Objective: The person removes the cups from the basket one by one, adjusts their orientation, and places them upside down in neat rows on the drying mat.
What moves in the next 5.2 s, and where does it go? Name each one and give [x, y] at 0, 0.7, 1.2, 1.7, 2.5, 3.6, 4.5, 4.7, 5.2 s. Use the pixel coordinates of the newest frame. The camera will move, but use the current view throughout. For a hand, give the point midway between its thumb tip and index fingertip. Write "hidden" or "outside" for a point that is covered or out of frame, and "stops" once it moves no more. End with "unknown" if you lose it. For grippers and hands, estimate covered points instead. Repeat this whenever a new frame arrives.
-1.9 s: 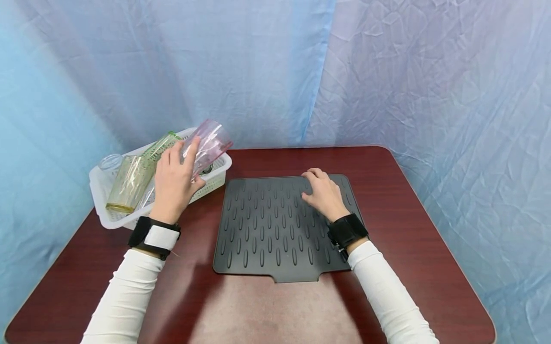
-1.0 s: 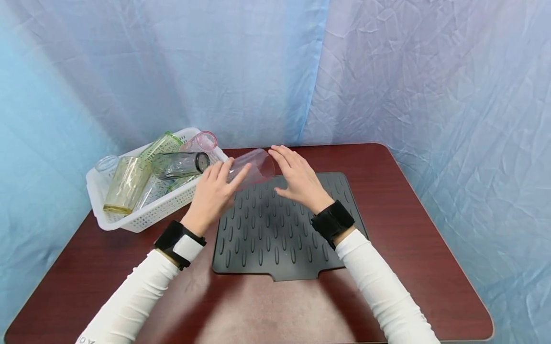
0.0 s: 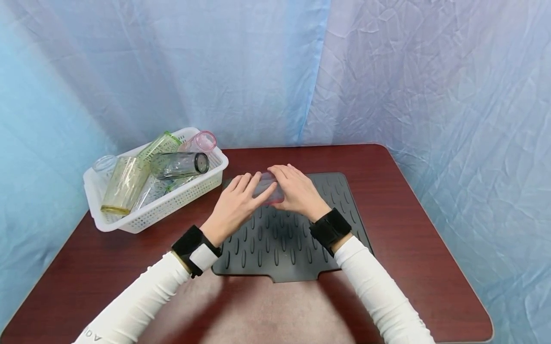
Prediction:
pink translucent cup: [263, 190] [268, 188] [292, 174] [319, 169] [332, 168] stops
left hand: [267, 193] [260, 188] [244, 192] [238, 202] [236, 211] [233, 220] [217, 222] [214, 220] [202, 204]
right hand: [273, 188] [280, 188] [299, 180] [320, 173] [333, 171] [335, 176] [342, 189] [343, 193] [338, 196]

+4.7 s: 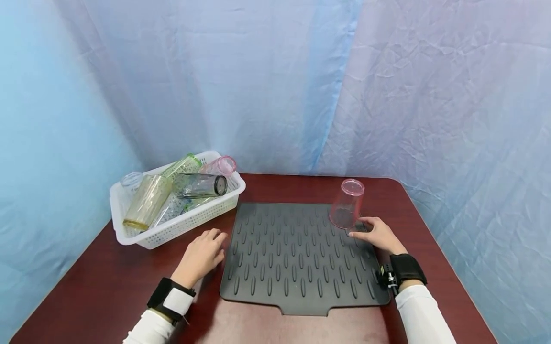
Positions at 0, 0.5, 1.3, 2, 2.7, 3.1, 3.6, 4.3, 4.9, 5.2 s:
yellow translucent cup: [147, 202] [147, 202] [147, 202] [152, 200] [149, 200] [150, 200] [147, 197] [150, 187] [154, 181] [166, 177]
left hand: [226, 242] [217, 225] [171, 200] [159, 195] [152, 201] [153, 199] [155, 195] [157, 187] [162, 181] [174, 179]
right hand: [356, 226] [351, 229] [346, 235] [347, 232] [348, 229] [349, 226] [350, 225] [347, 226] [345, 226] [342, 224]

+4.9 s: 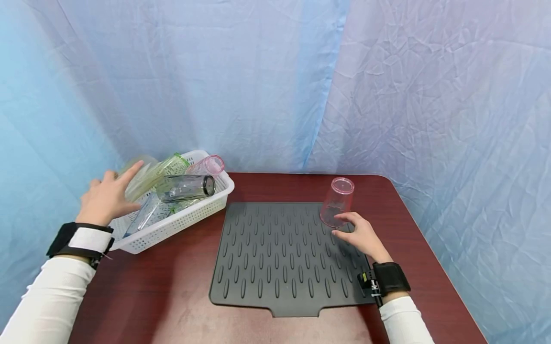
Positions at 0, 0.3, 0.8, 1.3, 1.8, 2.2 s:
yellow translucent cup: [136, 182] [149, 177] [180, 177] [203, 187] [222, 197] [235, 207]
left hand: [145, 182] [158, 180] [184, 184] [204, 195] [221, 205] [235, 214]
right hand: [336, 225] [333, 224] [329, 220] [325, 219] [318, 219] [309, 219]

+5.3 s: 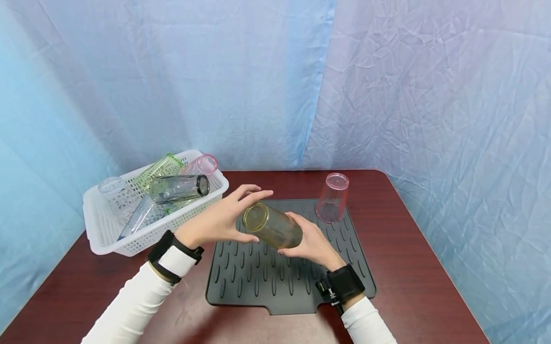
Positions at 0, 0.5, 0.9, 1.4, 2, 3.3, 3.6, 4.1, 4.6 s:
yellow translucent cup: [273, 226] [271, 227] [270, 225] [270, 224] [270, 225] [282, 198] stops
left hand: [267, 218] [268, 221] [269, 222] [274, 223] [276, 222] [241, 210] [237, 212] [233, 213] [214, 202]
right hand: [282, 232] [279, 232] [277, 229] [269, 227] [267, 227] [282, 199] [283, 197] [284, 196] [286, 193]

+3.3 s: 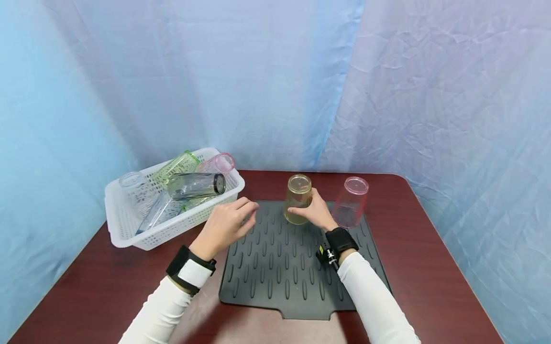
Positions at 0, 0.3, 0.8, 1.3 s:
left hand: [258, 211] [254, 213] [250, 214] [231, 201]

